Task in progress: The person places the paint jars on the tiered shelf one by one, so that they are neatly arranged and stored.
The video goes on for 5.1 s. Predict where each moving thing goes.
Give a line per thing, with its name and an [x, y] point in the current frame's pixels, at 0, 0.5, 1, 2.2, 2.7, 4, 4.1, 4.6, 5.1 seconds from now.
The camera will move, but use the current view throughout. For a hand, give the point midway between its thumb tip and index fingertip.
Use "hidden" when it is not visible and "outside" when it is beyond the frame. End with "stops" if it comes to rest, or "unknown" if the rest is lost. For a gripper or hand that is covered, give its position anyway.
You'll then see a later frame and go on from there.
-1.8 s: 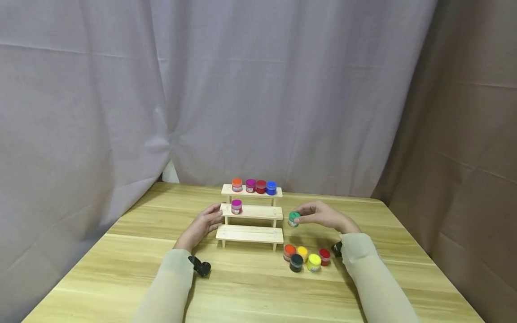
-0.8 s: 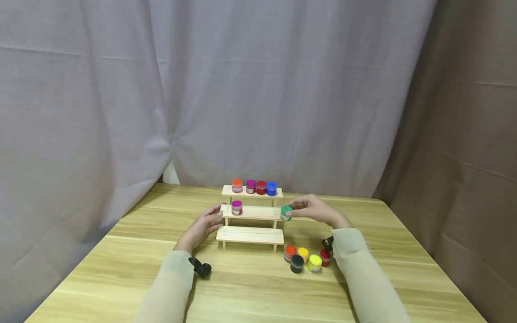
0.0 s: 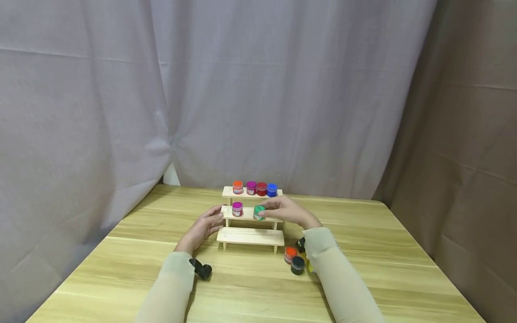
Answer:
right hand: [267, 211] [261, 209] [260, 207] [261, 207] [262, 207] [283, 211] [284, 212] [295, 218] [301, 233]

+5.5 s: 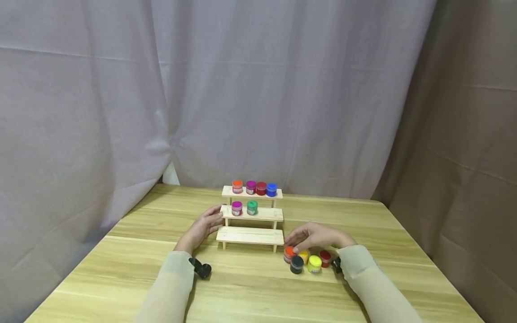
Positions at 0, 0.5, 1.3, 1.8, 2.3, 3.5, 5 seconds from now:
orange paint jar: [289, 254] [290, 254] [289, 254] [295, 250] [296, 245] [296, 241] [294, 221]
right hand: [298, 246] [299, 248] [297, 249] [303, 246] [304, 244] [304, 239] [303, 219]

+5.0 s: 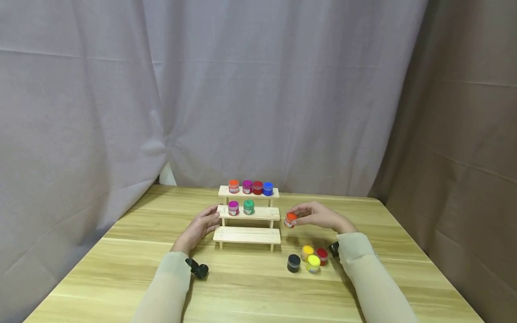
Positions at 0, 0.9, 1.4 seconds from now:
orange paint jar: [291, 220] [284, 212] [277, 210]
right hand: [299, 218] [292, 210] [287, 209]

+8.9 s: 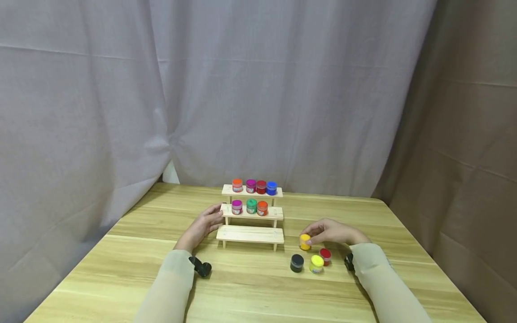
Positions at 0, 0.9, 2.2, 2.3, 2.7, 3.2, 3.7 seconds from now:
golden yellow paint jar: [305, 241] [304, 232] [293, 220] [292, 219] [291, 218] [290, 216] [284, 212]
right hand: [313, 238] [312, 229] [302, 217] [300, 216] [299, 214] [298, 213] [292, 210]

